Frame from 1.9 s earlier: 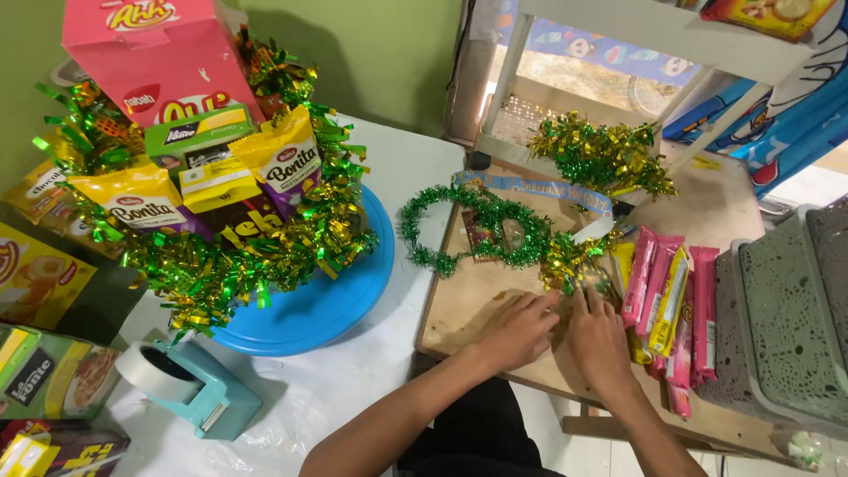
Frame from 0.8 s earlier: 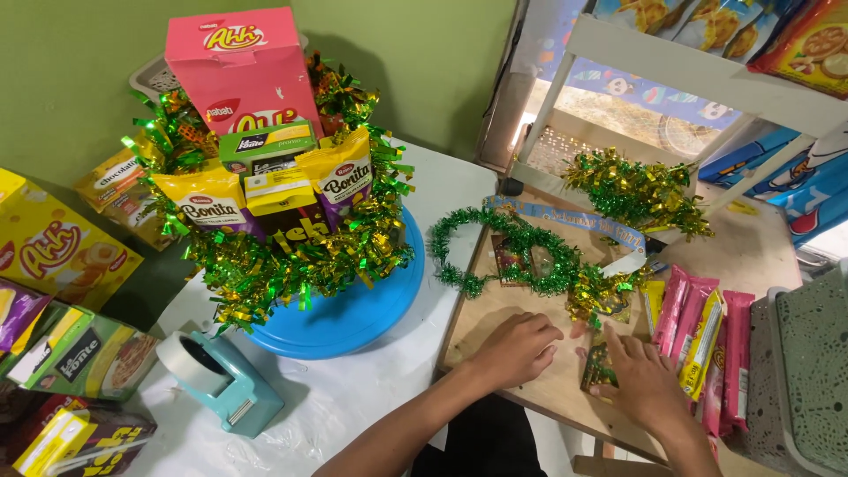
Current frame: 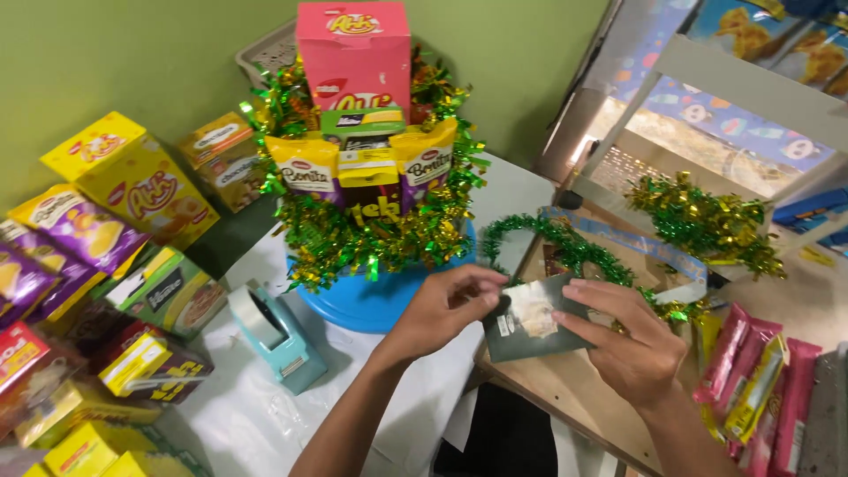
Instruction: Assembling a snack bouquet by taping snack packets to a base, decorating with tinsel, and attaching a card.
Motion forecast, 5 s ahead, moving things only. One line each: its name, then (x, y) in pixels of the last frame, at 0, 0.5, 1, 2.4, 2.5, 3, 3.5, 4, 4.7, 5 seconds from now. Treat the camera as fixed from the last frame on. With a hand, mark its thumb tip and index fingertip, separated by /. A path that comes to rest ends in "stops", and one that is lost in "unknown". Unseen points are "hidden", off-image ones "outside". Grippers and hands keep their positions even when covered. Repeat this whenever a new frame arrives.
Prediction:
dark green card envelope with gold emblem: (535, 318) (449, 256) (440, 268) (365, 421) stops
small piece of adhesive tape: hidden hidden hidden hidden hidden (286, 364) (283, 371) (282, 379) (294, 381) (298, 383)
left hand: (496, 297)/(504, 284) (418, 276)/(419, 267) (416, 285)/(413, 281) (271, 360)/(272, 360) (271, 357)/(278, 357) (273, 350)/(283, 348) (273, 363)/(284, 366) (272, 377)/(288, 372) (291, 387)/(302, 375) (293, 387)/(303, 379)
right hand: (596, 312)/(559, 315) (490, 248)/(487, 213) (466, 244)/(460, 227) (326, 385)/(319, 369) (321, 386)/(316, 370) (309, 384)/(307, 373) (297, 369)/(289, 380) (288, 378)/(284, 387) (290, 388)/(288, 395) (294, 389)/(291, 395)

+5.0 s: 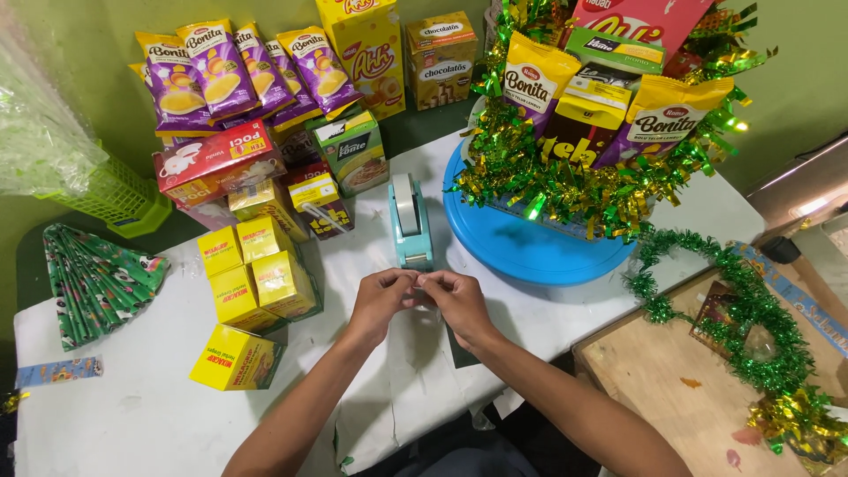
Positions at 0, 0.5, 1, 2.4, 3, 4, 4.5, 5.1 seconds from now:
small piece of adhesive tape: (420, 277) (417, 277) (422, 274) (470, 246) (495, 212) (485, 224) (493, 226) (500, 234)
left hand: (414, 278)/(423, 276) (409, 270)/(410, 283) (420, 272)/(398, 259) (467, 236)/(471, 222) (488, 212)/(493, 205) (478, 213)/(486, 220) (482, 221)/(493, 225) (494, 239)/(498, 225)
right hand: (417, 279)/(412, 283) (423, 280)/(416, 283) (418, 276)/(417, 287) (488, 255)/(473, 249) (514, 231)/(496, 212) (507, 239)/(497, 232) (500, 243)/(503, 211) (512, 241)/(518, 197)

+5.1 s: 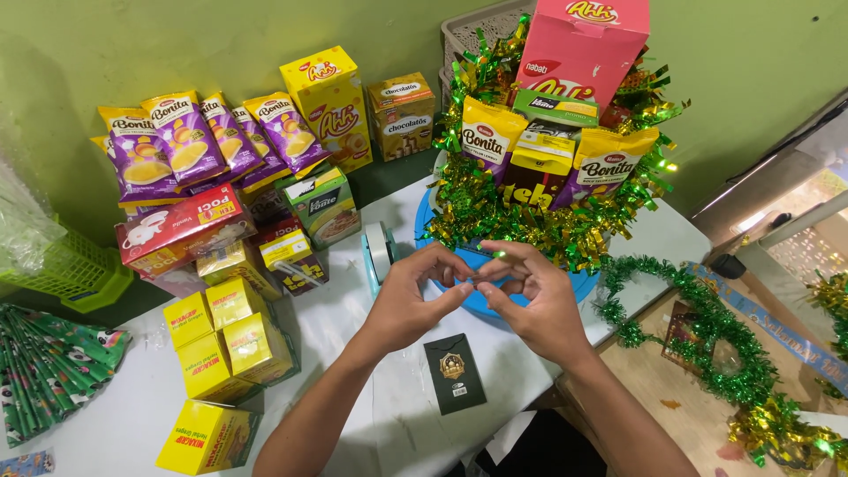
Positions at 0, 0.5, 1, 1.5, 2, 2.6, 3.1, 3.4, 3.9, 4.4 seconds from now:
left hand: (468, 286)/(470, 272) (468, 281)/(471, 266) (469, 278)/(472, 264) (470, 273)/(473, 251) (478, 277)/(474, 253) (468, 273)/(474, 267) (470, 275)/(479, 276) stops
right hand: (485, 286)/(486, 243) (482, 286)/(483, 251) (481, 282)/(476, 264) stops

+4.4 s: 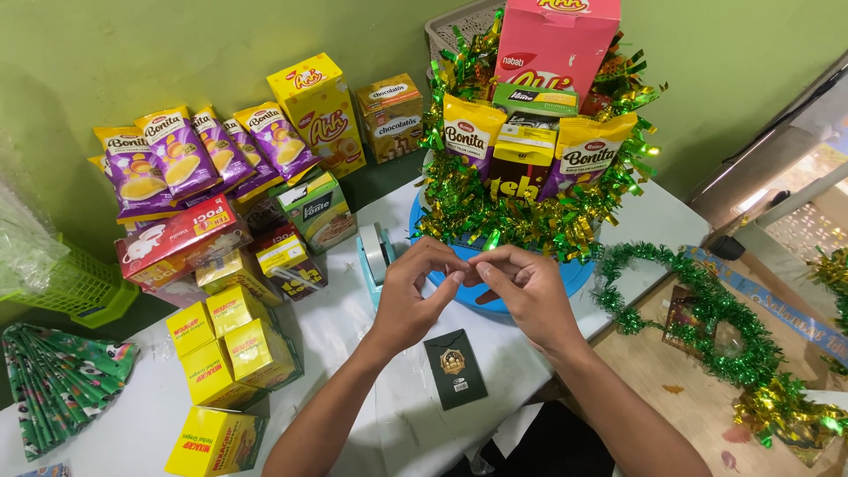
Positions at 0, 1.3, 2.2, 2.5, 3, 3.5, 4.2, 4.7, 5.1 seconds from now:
right hand: (480, 267)/(470, 260) (469, 283)/(469, 262) (467, 288)/(468, 261) (466, 289)/(468, 258) (468, 287)/(470, 254) (468, 281)/(473, 245) (470, 277)/(480, 253) (473, 277)/(479, 247) (469, 283)/(472, 248)

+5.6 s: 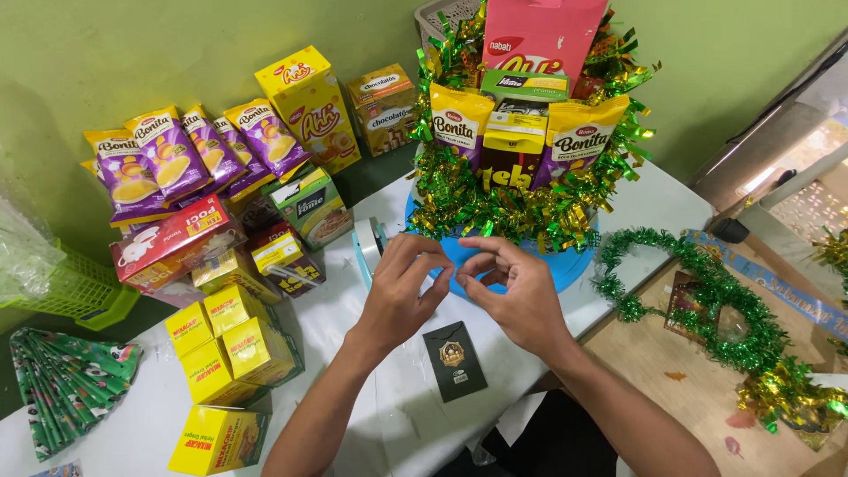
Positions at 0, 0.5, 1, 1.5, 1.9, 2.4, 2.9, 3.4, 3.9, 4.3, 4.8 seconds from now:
small piece of adhesive tape: (454, 272) (458, 269) (460, 271) (458, 272) (452, 269) (445, 263) (444, 264) (455, 267) (462, 263) (435, 251) (458, 284)
left hand: (450, 264)/(450, 268) (452, 264)/(456, 262) (452, 268)/(458, 274) (454, 266)/(456, 272) (444, 261)/(449, 264) (437, 259)/(441, 261) (438, 259)/(443, 259) (445, 265)/(451, 264) (451, 267)/(459, 259) (432, 257)/(438, 235) (454, 268)/(454, 286)
right hand: (459, 280)/(461, 240) (466, 278)/(465, 238) (462, 281)/(463, 240) (462, 282)/(463, 238) (467, 286)/(461, 238) (464, 283)/(454, 247) (466, 282)/(454, 253) (466, 278)/(457, 258) (471, 268)/(463, 251) (472, 269)/(467, 252) (468, 289)/(456, 246)

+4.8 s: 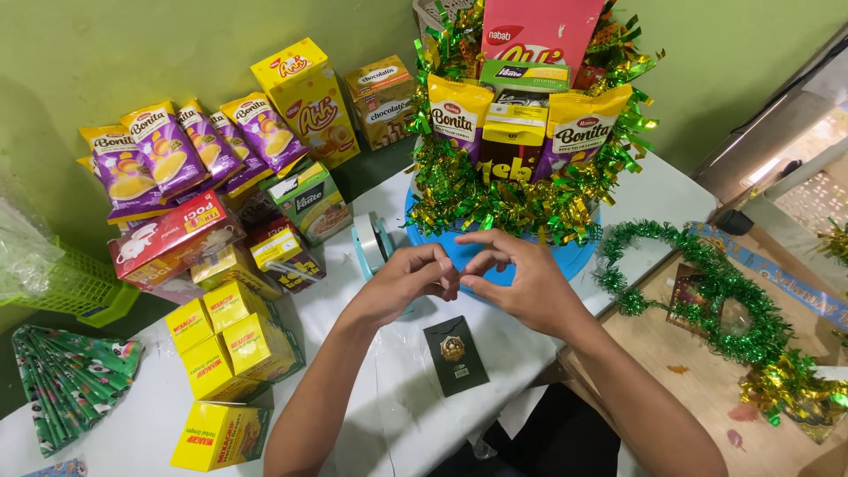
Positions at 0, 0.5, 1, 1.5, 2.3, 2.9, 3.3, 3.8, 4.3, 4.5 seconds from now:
small piece of adhesive tape: (456, 278) (458, 279) (457, 281) (460, 276) (462, 275) (459, 274) (461, 266) (464, 267) (462, 259) (460, 259)
left hand: (452, 262)/(452, 280) (453, 259)/(457, 272) (458, 270)/(461, 280) (460, 268)/(462, 273) (463, 271)/(464, 270) (461, 269)/(461, 266) (460, 267)/(458, 265) (460, 269)/(460, 266) (455, 265)/(458, 252) (453, 263)/(456, 258)
right hand: (466, 283)/(454, 240) (468, 283)/(456, 236) (467, 285)/(452, 239) (467, 283)/(453, 238) (469, 281)/(456, 236) (465, 279)/(458, 229) (474, 260)/(463, 242) (472, 270)/(461, 254) (475, 259)/(465, 248) (477, 253)/(462, 245)

